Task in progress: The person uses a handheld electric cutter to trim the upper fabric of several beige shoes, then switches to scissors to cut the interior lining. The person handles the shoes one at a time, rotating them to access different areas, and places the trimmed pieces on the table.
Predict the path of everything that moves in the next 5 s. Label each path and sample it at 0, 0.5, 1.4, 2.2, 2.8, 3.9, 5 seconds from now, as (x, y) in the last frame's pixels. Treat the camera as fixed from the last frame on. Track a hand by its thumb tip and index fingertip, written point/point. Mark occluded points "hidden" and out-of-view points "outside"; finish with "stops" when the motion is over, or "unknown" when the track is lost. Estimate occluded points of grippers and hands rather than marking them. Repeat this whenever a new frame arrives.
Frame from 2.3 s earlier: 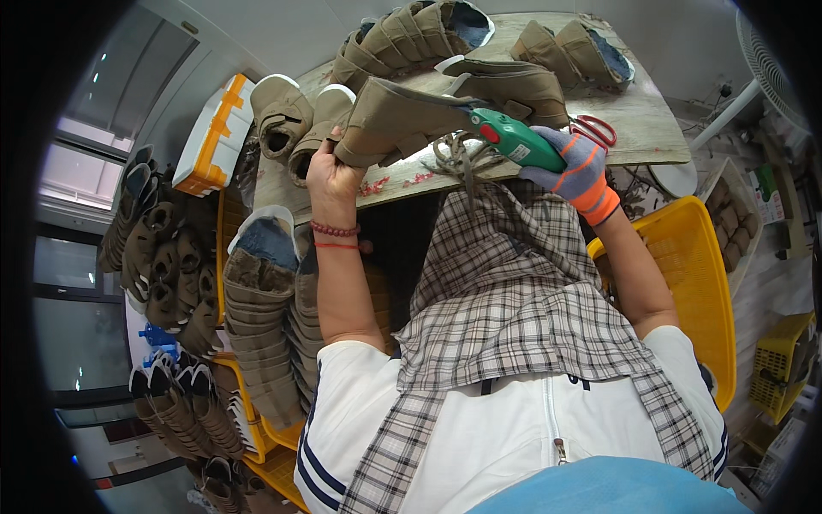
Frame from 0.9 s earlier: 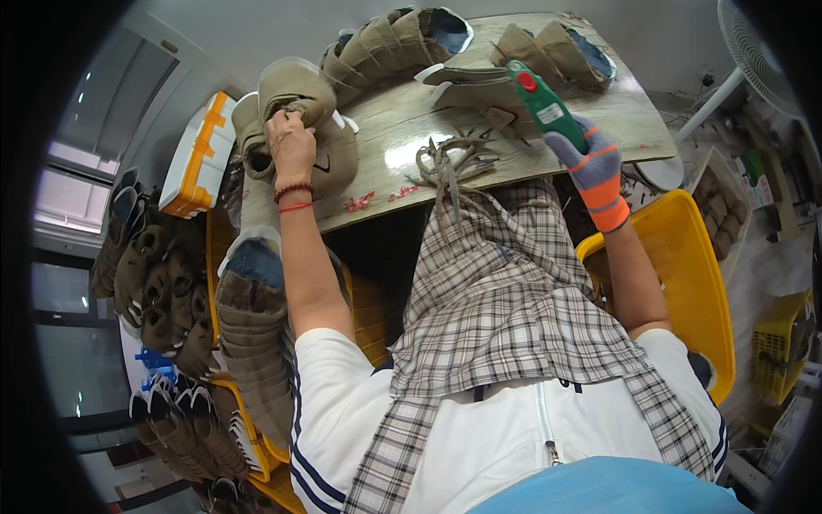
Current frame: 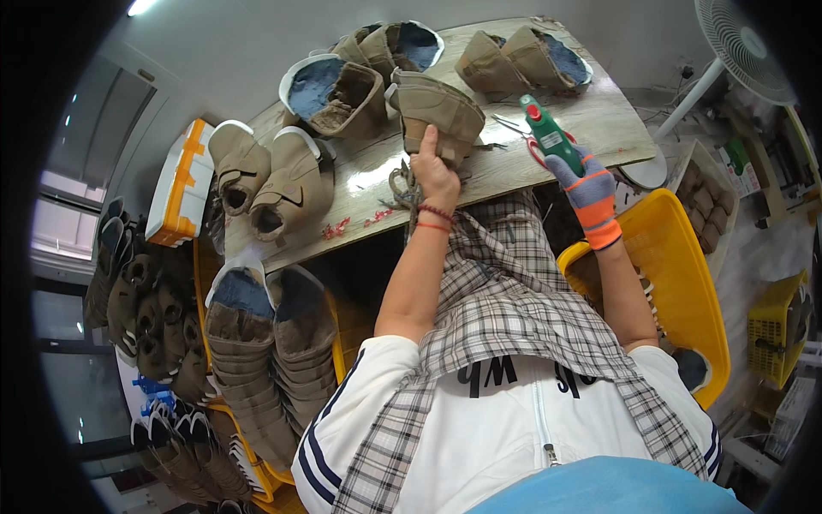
green electric cutter: (550, 136) (500, 166) (508, 122) (540, 161) (525, 166) (544, 127) (502, 111)
beige shoe upper: (439, 126) (402, 156) (418, 127) (376, 151) (391, 150) (437, 62) (407, 70)
beige shoe upper: (434, 90) (413, 111) (440, 57) (419, 121) (438, 121) hidden hidden
left hand: (430, 127)/(428, 120) (383, 167)/(384, 150) (454, 199)/(451, 188) (319, 142)/(338, 127) (334, 143)/(354, 130) (432, 69)/(416, 68) (422, 141)/(410, 151)
right hand: (547, 161)/(565, 148) (501, 196)/(524, 166) (508, 138)/(512, 143) (548, 191)/(562, 155) (533, 196)/(546, 158) (542, 146)/(548, 144) (503, 132)/(508, 133)

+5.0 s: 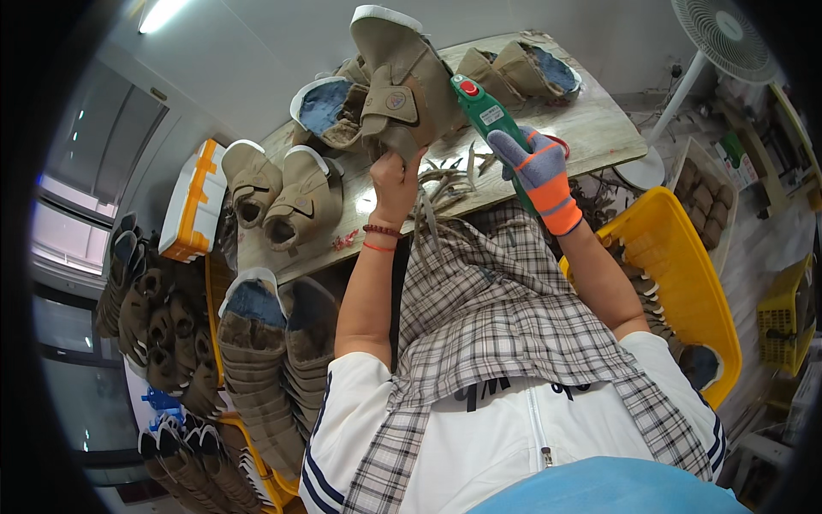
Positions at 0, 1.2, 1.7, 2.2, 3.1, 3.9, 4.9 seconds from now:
green electric cutter: (491, 120) (512, 160) (510, 162) (496, 159) (496, 122) (569, 142) (517, 142)
beige shoe upper: (403, 87) (372, 128) (375, 131) (381, 135) (387, 84) (396, 75) (396, 75)
beige shoe upper: (480, 72) (480, 72) (480, 72) (480, 72) (480, 72) (483, 79) (446, 76)
left hand: (421, 152)/(410, 162) (306, 134)/(320, 119) (313, 139)/(326, 124) (323, 141)/(333, 126) (378, 121)/(377, 100) (460, 78)/(440, 83) (432, 104)/(427, 86)
right hand: (492, 138)/(498, 140) (515, 188)/(528, 152) (515, 189)/(528, 156) (502, 186)/(512, 152) (496, 148)/(506, 131) (565, 155)/(568, 155) (512, 165)/(534, 147)

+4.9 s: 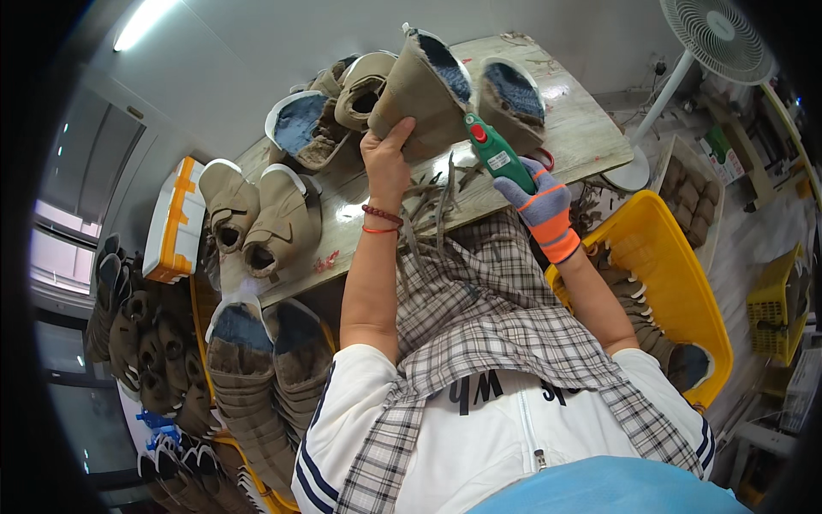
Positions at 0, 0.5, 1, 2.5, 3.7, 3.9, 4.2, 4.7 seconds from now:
green electric cutter: (498, 158) (487, 141) (492, 126) (478, 189) (510, 174) (508, 199) (515, 201) (520, 194)
beige shoe upper: (421, 96) (404, 101) (411, 126) (366, 162) (371, 176) (354, 164) (359, 156) (379, 125)
left hand: (408, 122)/(403, 102) (417, 160)/(408, 153) (413, 199)/(417, 187) (308, 160)/(327, 142) (309, 178)/(328, 152) (285, 162)/(301, 141) (294, 154)/(309, 136) (308, 122)/(327, 101)
right hand: (494, 184)/(517, 162) (484, 167)/(494, 156) (499, 141)/(496, 151) (485, 218)/(495, 175) (514, 206)/(521, 177) (513, 233)/(527, 189) (519, 231)/(535, 191) (520, 227)/(532, 188)

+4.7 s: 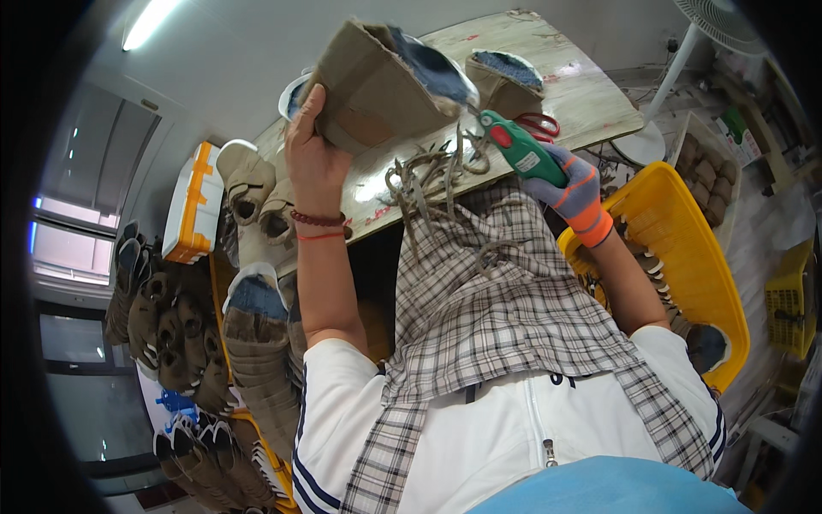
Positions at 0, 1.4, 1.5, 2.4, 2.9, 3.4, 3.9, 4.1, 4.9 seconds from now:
green electric cutter: (521, 152) (600, 123) (600, 121) (526, 129) (523, 101) (546, 87) (547, 130) (543, 130) (533, 122)
beige shoe upper: (379, 90) (399, 112) stops
beige shoe upper: (505, 87) (499, 55) (492, 49) (439, 66) (437, 68) (444, 84) (384, 83) (391, 82) (420, 69)
left hand: (313, 92)/(331, 73) (476, 50)/(480, 49) (482, 50)/(482, 44) (428, 98)/(423, 81) (451, 140)/(445, 134) (437, 148)/(437, 137) (319, 80)/(341, 65) (325, 80)/(347, 66) (367, 61)/(385, 48)
right hand: (523, 184)/(534, 146) (594, 142)/(600, 138) (594, 139)/(601, 135) (523, 160)/(540, 130) (523, 122)/(529, 124) (545, 103)/(544, 112) (548, 159)/(568, 124) (546, 158)/(566, 123) (531, 150)/(551, 113)

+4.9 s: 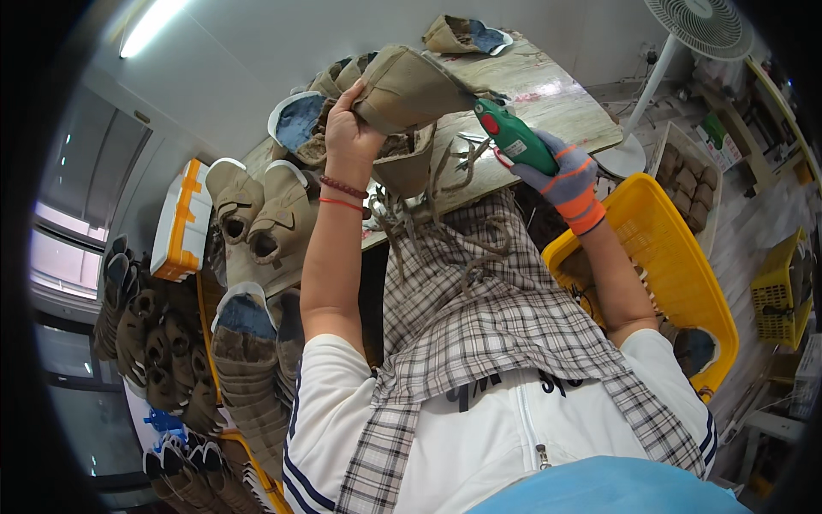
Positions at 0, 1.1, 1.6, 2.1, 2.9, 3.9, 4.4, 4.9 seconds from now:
green electric cutter: (515, 140) (577, 115) (561, 140) (568, 136) (542, 151) (545, 150) (550, 151) (557, 158)
beige shoe upper: (408, 90) (483, 85) (490, 83) stops
left hand: (357, 81)/(374, 69) (476, 94)/(471, 72) (416, 159)/(398, 153) (369, 84)/(371, 84) (249, 229)/(259, 192) (251, 250)/(259, 204) (257, 244)/(266, 195) (254, 253)/(261, 186)
right hand: (513, 167)/(532, 131) (578, 120)/(575, 129) (562, 151)/(561, 158) (571, 154)/(568, 162) (539, 158)/(540, 167) (545, 165)/(545, 173) (550, 165)/(549, 174) (555, 167)/(555, 178)

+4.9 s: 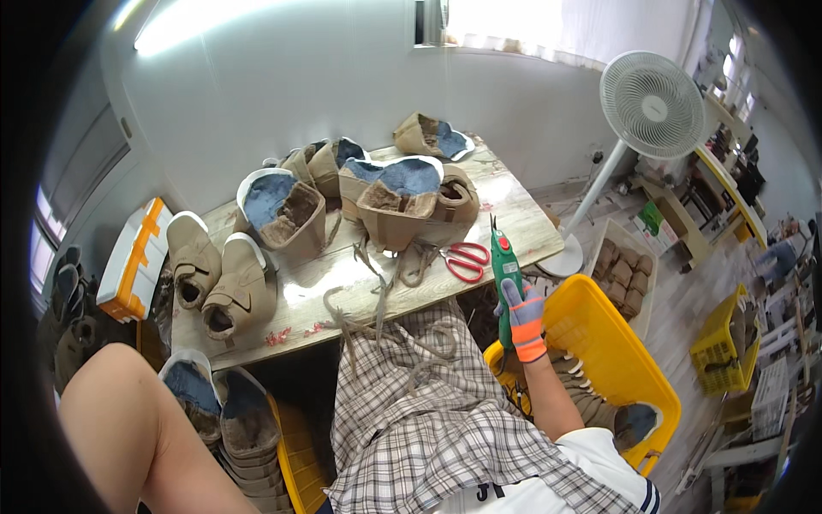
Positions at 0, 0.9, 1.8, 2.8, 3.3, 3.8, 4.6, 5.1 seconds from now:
green electric cutter: (506, 267) (496, 265) (495, 265) (430, 269) (384, 280) (381, 293) (374, 283) (365, 260)
nested pair of beige shoe uppers: (283, 212) (282, 204) (270, 206) (261, 234) (245, 260) (274, 272) (284, 260) (293, 265)
left hand: (268, 358)/(298, 308) (307, 234)/(298, 226) (241, 212)/(246, 218) (267, 275)/(258, 267) (261, 313)/(244, 300) (260, 324)/(244, 299) (319, 327)/(305, 316) (336, 334)/(318, 315)
right hand: (505, 276)/(503, 285) (497, 278)/(497, 282) (496, 275)/(496, 281) (429, 290)/(441, 272) (386, 314)/(399, 272) (385, 328)/(398, 280) (379, 312)/(391, 279) (370, 284)/(378, 271)

